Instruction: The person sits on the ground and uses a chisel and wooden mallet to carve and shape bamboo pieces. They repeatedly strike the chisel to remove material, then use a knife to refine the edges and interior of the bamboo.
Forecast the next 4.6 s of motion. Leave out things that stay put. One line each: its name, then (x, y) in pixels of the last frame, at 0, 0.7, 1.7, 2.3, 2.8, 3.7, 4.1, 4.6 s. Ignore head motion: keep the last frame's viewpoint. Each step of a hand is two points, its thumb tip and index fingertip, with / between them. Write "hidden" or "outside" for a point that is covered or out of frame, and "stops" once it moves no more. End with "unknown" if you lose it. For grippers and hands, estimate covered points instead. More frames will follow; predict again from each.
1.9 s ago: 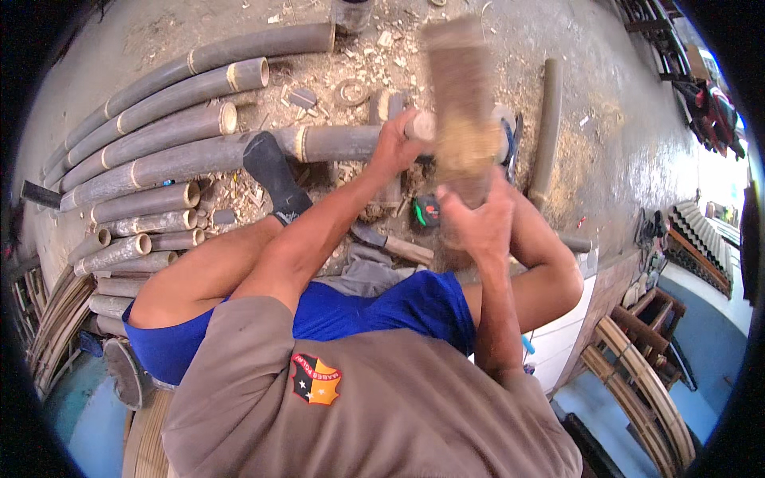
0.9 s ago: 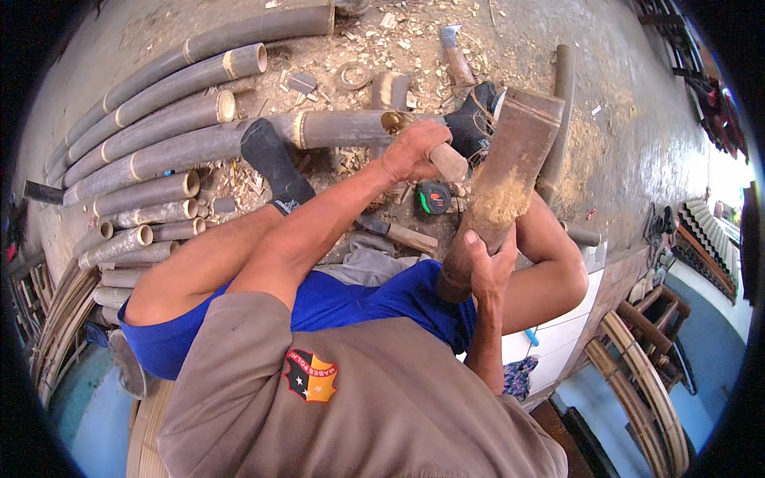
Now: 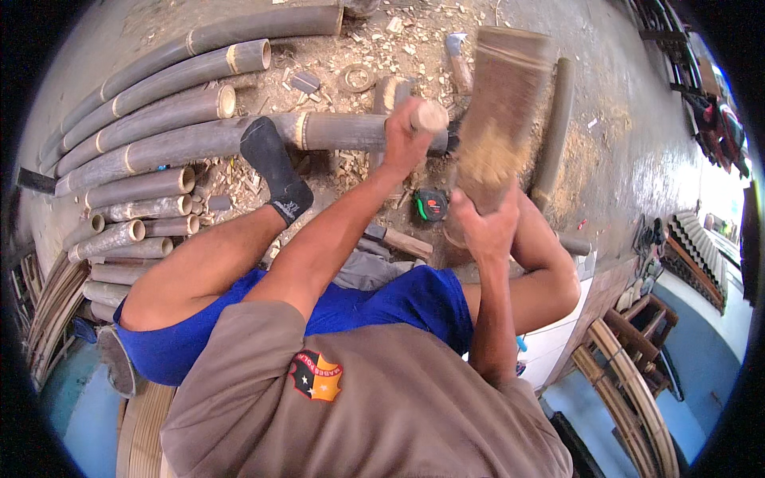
worn wooden mallet: (494, 146) (502, 169) (545, 110) (541, 130) (537, 137) (526, 132) stops
wooden-handled chisel: (423, 121) (440, 144) (349, 38) (328, 63) stops
long bamboo pole with carved holes: (203, 140) (203, 140) (203, 140) (198, 146) (193, 155) (182, 172) (192, 146) (345, 115)
short dark bamboo tube: (37, 182) (37, 182) (37, 182) (27, 204) (28, 234) hidden hidden (41, 201)
left hand: (439, 130)/(430, 113) (446, 156)/(444, 135) (375, 39)/(357, 38) (333, 155)/(339, 114) (333, 155)/(345, 116) (268, 88)/(270, 55) (213, 133)/(195, 109) (151, 132)/(173, 123)
right hand: (456, 190)/(492, 160) (469, 206)/(498, 181) (520, 142)/(547, 135) (518, 143)/(537, 150) (515, 147)/(533, 149) (394, 125)/(408, 91) (346, 149)/(343, 103) (547, 169)/(554, 121)

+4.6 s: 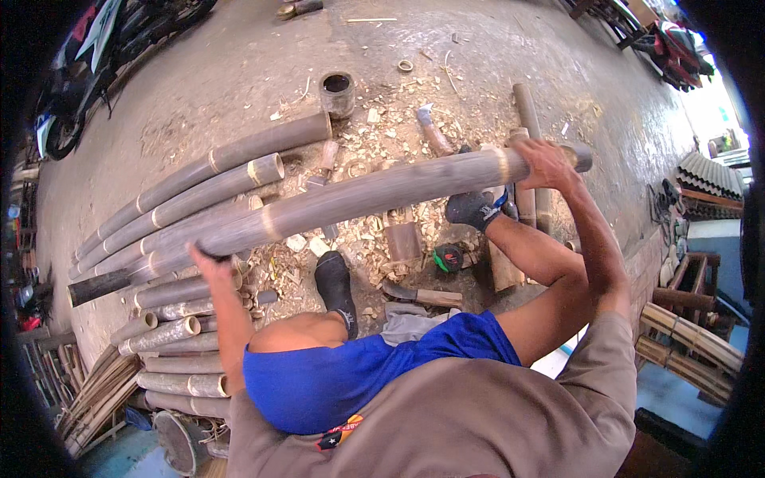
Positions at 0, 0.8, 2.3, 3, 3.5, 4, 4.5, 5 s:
long bamboo pole with carved holes: (347, 200) (338, 212) (348, 185) (349, 183) (355, 179) (352, 178) (348, 177) (357, 181)
short dark bamboo tube: (99, 287) (172, 251) (192, 263) (221, 262) (223, 284) (232, 281) (228, 275) (228, 274)
left hand: (190, 242)/(207, 235) (229, 262)/(215, 291) (216, 249)/(192, 247) (212, 266)/(190, 264) (214, 262)/(189, 260) (215, 264)/(189, 264) (214, 268)/(187, 268) (212, 270)/(184, 270)
right hand: (523, 184)/(511, 142) (443, 197)/(416, 165) (131, 257)/(129, 233) (140, 289)/(142, 258) (122, 269)/(125, 242) (133, 286)/(149, 279) (130, 262)/(136, 239) (126, 306)/(153, 295)

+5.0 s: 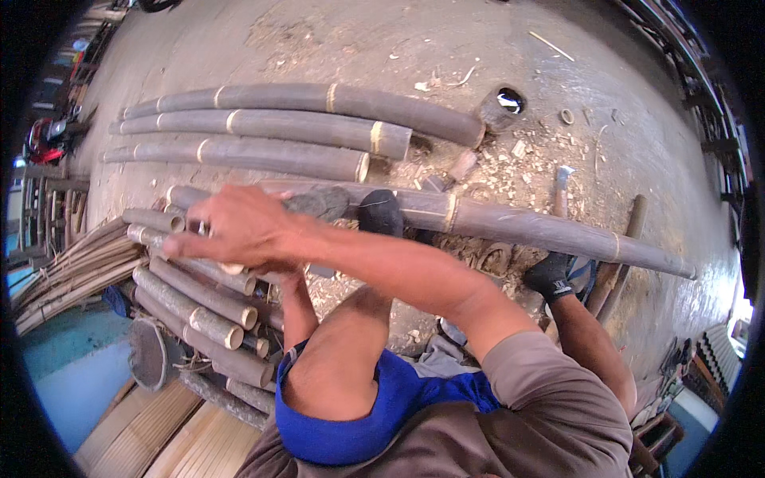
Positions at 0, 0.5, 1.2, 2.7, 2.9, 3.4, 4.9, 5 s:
long bamboo pole with carved holes: (496, 222) (496, 220) (498, 221) (519, 226) (518, 222) (522, 217) (544, 204) (545, 205)
short dark bamboo tube: (293, 215) (297, 218) (297, 226) (321, 250) (315, 249) (321, 249) (599, 356) (600, 349)
left hand: (294, 229)/(256, 205) (297, 236)/(258, 210) (299, 245)/(259, 217) (337, 220)/(332, 187) (343, 213)/(337, 183) (344, 203)/(340, 176) (348, 211)/(333, 160) (356, 213)/(339, 161)
right hand: (171, 260)/(210, 239) (188, 262)/(215, 221) (213, 283)/(229, 227) (248, 275)/(257, 260) (259, 273)/(266, 261) (258, 258)/(260, 247) (600, 401)/(587, 395) (590, 397)/(576, 394)

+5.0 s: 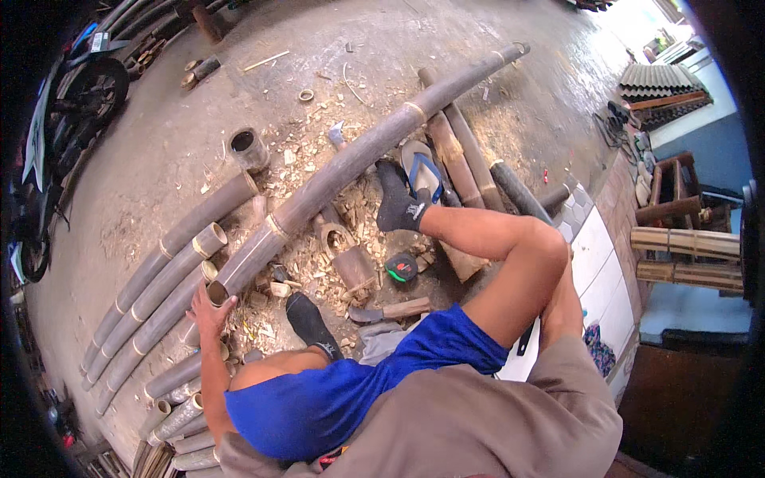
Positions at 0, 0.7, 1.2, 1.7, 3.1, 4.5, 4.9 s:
long bamboo pole with carved holes: (347, 164) (334, 172) (336, 175) (385, 151) (442, 135) (312, 200) (246, 265)
short dark bamboo tube: (521, 194) (514, 190) (507, 186) stops
left hand: (236, 301)/(201, 281) (272, 270)/(239, 244) (241, 306)/(217, 272) (280, 295)/(253, 260) (349, 278)/(357, 247) (276, 274)/(261, 238) (222, 330)/(198, 295)
right hand: (562, 231)/(549, 242) (432, 127)/(441, 131) (405, 108)/(399, 122) (432, 125)/(412, 128) (457, 153)/(425, 147) (337, 202)/(329, 203) (399, 113)/(381, 118)

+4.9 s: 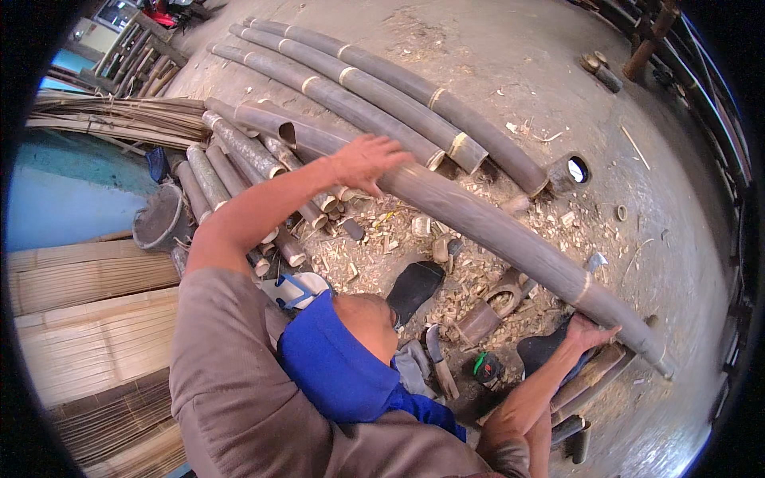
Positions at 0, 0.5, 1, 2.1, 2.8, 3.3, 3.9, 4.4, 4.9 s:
long bamboo pole with carved holes: (460, 209) (485, 223) (459, 216) (418, 188) (426, 196) (426, 198) (425, 196) (420, 194) (419, 190)
short notched bamboo support block: (494, 307) (494, 307) (501, 308) (507, 297) stops
left hand: (378, 194)/(411, 158) (375, 160)/(397, 125) (413, 205)/(450, 183) (470, 263)/(502, 236) (517, 288)/(514, 259) (515, 285)/(516, 258) (496, 292)/(513, 262) (494, 290)/(513, 262) (496, 289)/(506, 270)
right hand: (625, 327)/(615, 303) (568, 292)/(554, 269) (473, 311)/(508, 315) (563, 388)/(564, 395) (471, 353)/(503, 340) (458, 348)/(494, 337) stops

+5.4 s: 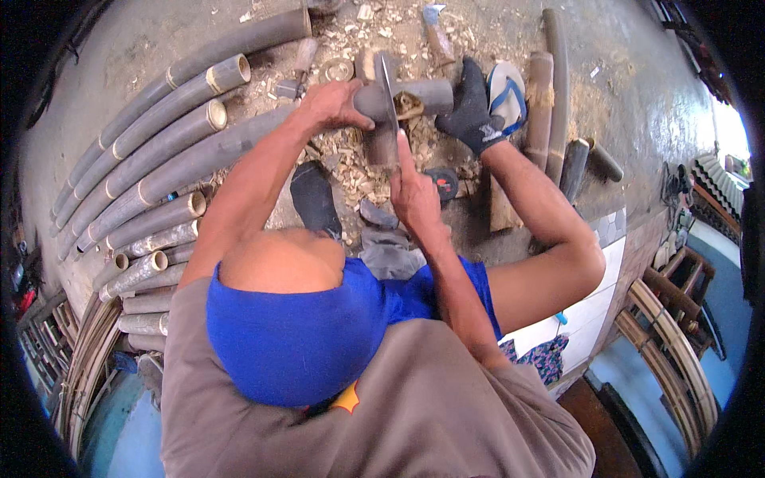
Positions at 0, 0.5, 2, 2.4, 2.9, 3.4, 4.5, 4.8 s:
long thin-bladed knife: (393, 112) (399, 124) (393, 111) (400, 137) (395, 122) (399, 138) (520, 101) (528, 102)
left hand: (367, 130)/(357, 91) (364, 129)/(354, 93) (361, 131)/(355, 85) (359, 135)/(354, 94) (358, 130)/(351, 89) (361, 131)/(354, 92) (355, 127)/(352, 87) (339, 135)/(336, 91)
right hand: (398, 177)/(409, 136) (403, 195)/(413, 150) (399, 181)/(408, 137) (403, 198)/(412, 155) (401, 191)/(411, 148) (402, 205)/(414, 161) (511, 126)/(531, 98) (527, 117)/(544, 102)

